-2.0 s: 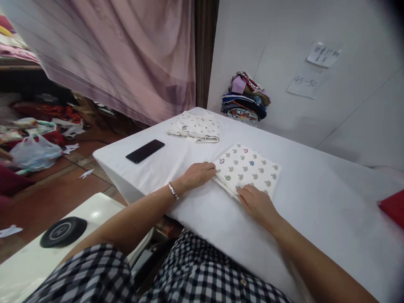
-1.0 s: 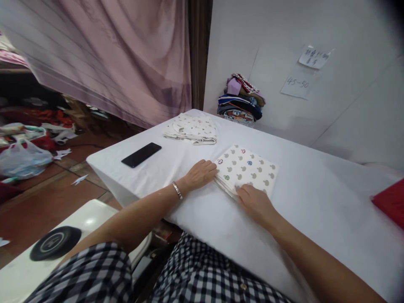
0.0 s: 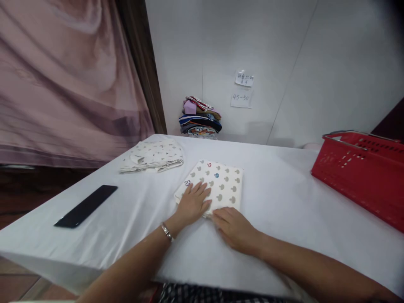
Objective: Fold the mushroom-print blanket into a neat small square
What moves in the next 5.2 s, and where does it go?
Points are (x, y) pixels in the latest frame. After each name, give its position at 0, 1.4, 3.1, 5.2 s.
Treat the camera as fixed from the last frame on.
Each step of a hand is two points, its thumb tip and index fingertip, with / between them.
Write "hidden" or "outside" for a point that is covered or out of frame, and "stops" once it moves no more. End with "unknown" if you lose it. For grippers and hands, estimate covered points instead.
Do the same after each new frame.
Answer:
folded mushroom-print blanket: (211, 187) (215, 192) (211, 190) (233, 185)
left hand: (209, 201)/(211, 190) (205, 185)/(201, 174) unknown
right hand: (219, 224)/(210, 218) (205, 168)/(207, 160) (239, 177)/(244, 171) (220, 173)/(217, 167)

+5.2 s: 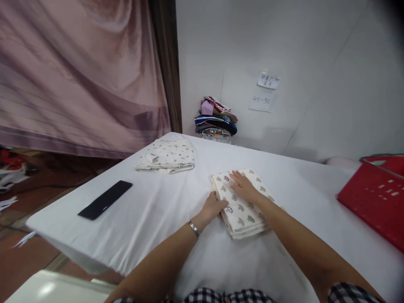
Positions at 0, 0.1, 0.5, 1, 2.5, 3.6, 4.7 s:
folded mushroom-print blanket: (244, 199) (241, 200) (215, 199) (215, 198) (262, 201) (263, 200) (258, 196)
left hand: (230, 203)/(222, 194) (226, 199)/(220, 190) (197, 192)/(192, 184) (198, 189)/(190, 186) (224, 187)/(223, 178) (225, 185)/(228, 182) (254, 215)/(258, 204)
right hand: (231, 184)/(229, 176) (245, 182)/(243, 173) (259, 197)/(257, 190) (245, 198)/(242, 197) (242, 208)/(238, 195) (250, 238)/(245, 213) (299, 201)/(296, 202)

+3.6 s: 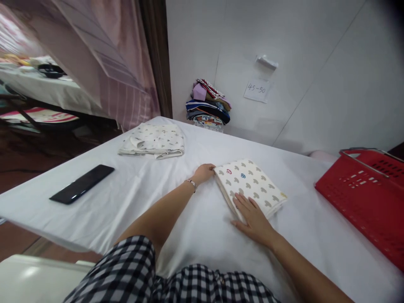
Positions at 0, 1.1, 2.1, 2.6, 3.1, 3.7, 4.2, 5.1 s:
left hand: (214, 173)/(217, 170) (239, 200)/(243, 191) (254, 227)/(258, 214) (252, 223)/(258, 214) (253, 222)/(258, 215) (249, 228)/(259, 219) (249, 232)/(259, 220) (228, 192)/(226, 198)
right hand: (233, 221)/(231, 199) (281, 188)/(279, 189) (276, 199)/(270, 201) (281, 204)/(272, 202) (284, 200)/(276, 200) (283, 199)/(275, 195) (262, 197)/(257, 190) (240, 220)/(241, 202)

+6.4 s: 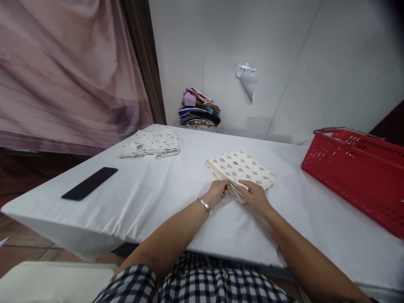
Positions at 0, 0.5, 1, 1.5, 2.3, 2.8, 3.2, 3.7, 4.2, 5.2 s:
left hand: (229, 182)/(227, 185) (229, 184)/(223, 187) (227, 182)/(223, 184) (223, 177)/(219, 180) (224, 179)/(221, 181) (216, 166)/(218, 169) (215, 171)/(213, 172) (214, 168)/(212, 170) (212, 167)/(210, 169) (212, 164)/(208, 168)
right hand: (240, 187)/(237, 182) (238, 186)/(235, 186) (238, 185)/(236, 187) (236, 186)/(236, 190) (231, 191)/(228, 191) (229, 185)/(227, 182) (230, 183)/(228, 179) (222, 168)/(221, 162) (231, 158)/(232, 153) (216, 169)/(214, 163)

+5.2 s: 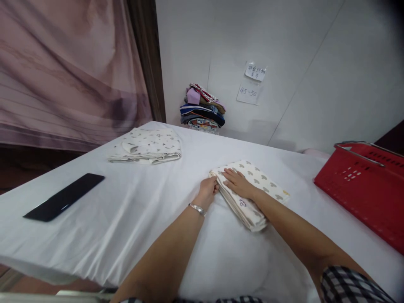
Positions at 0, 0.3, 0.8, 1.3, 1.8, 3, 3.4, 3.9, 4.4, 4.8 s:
folded mushroom-print blanket: (248, 189) (247, 190) (249, 188) (247, 188) (245, 189) (230, 179) (232, 178) stops
left hand: (219, 176)/(215, 181) (219, 175)/(216, 181) (219, 176)/(215, 167) (227, 183)/(230, 184) (220, 179)/(215, 171) (215, 159)/(211, 151) (266, 205)/(263, 191) (259, 203)/(262, 193) (257, 202)/(261, 190) (259, 205)/(263, 192)
right hand: (223, 182)/(221, 173) (230, 197)/(225, 185) (240, 231)/(235, 206) (259, 222)/(252, 204) (264, 181)/(265, 176) (259, 188)/(259, 183) (263, 188)/(258, 183) (262, 190)/(255, 185) (263, 192)/(257, 184) (261, 197)/(256, 184)

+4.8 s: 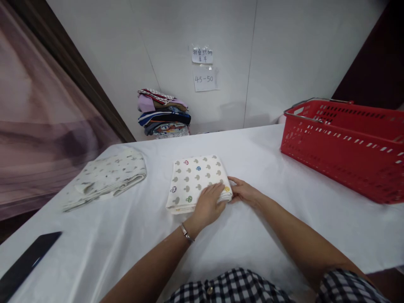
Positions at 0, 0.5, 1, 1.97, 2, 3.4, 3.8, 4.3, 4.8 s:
left hand: (225, 201)/(227, 187) (228, 205)/(229, 192) (174, 201)/(175, 197) (191, 199)/(188, 187) (191, 199)/(188, 187) (175, 185)/(174, 185) (177, 189)/(177, 195) (179, 190)/(179, 202) (179, 192)/(176, 205)
right hand: (228, 190)/(225, 178) (229, 187)/(228, 177) (228, 190)/(229, 178) (227, 190)/(227, 178) (227, 190)/(227, 178) (202, 168)/(204, 162) (178, 169)/(178, 167) (179, 170)/(179, 165) (178, 175)/(178, 168)

